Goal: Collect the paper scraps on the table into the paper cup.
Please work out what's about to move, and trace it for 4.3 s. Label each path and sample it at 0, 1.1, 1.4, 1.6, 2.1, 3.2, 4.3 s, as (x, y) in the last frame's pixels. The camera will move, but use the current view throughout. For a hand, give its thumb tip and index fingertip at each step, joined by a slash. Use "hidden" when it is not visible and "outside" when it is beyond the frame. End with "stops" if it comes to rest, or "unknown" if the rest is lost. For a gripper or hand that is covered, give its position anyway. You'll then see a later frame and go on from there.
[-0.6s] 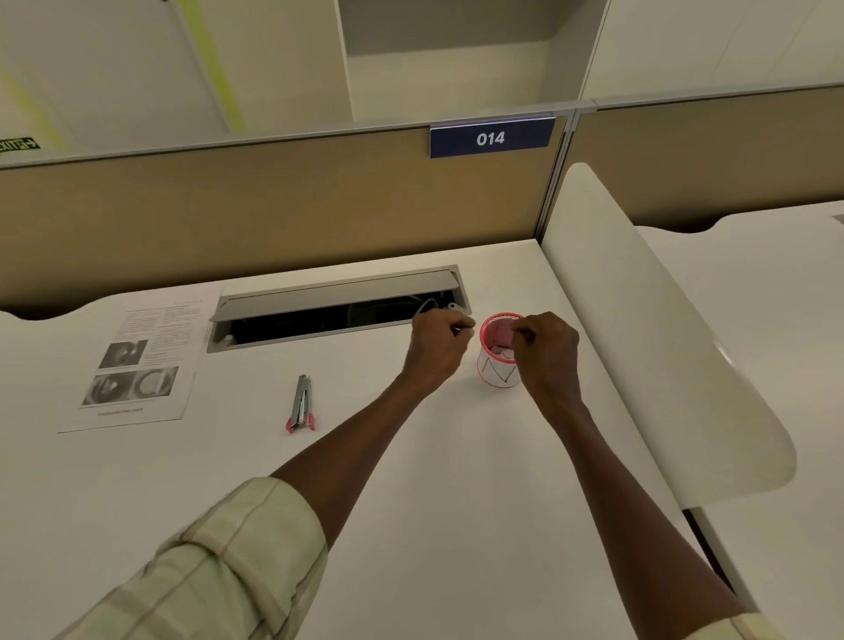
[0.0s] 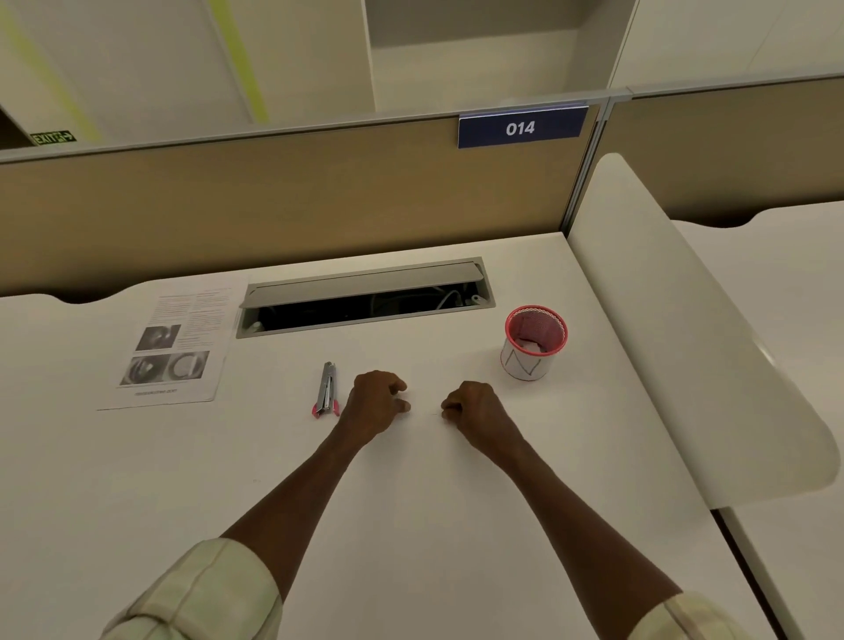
small white paper scrap: (400, 397) (530, 344) hidden hidden hidden hidden hidden
small white paper scrap: hidden hidden hidden hidden (267, 466) (257, 482) hidden
left hand: (409, 407)/(402, 389) (532, 320)/(530, 316) (497, 322)/(496, 319) (440, 347)/(439, 344) (277, 467)/(270, 456) (241, 487)/(254, 487) (517, 321)/(524, 321)

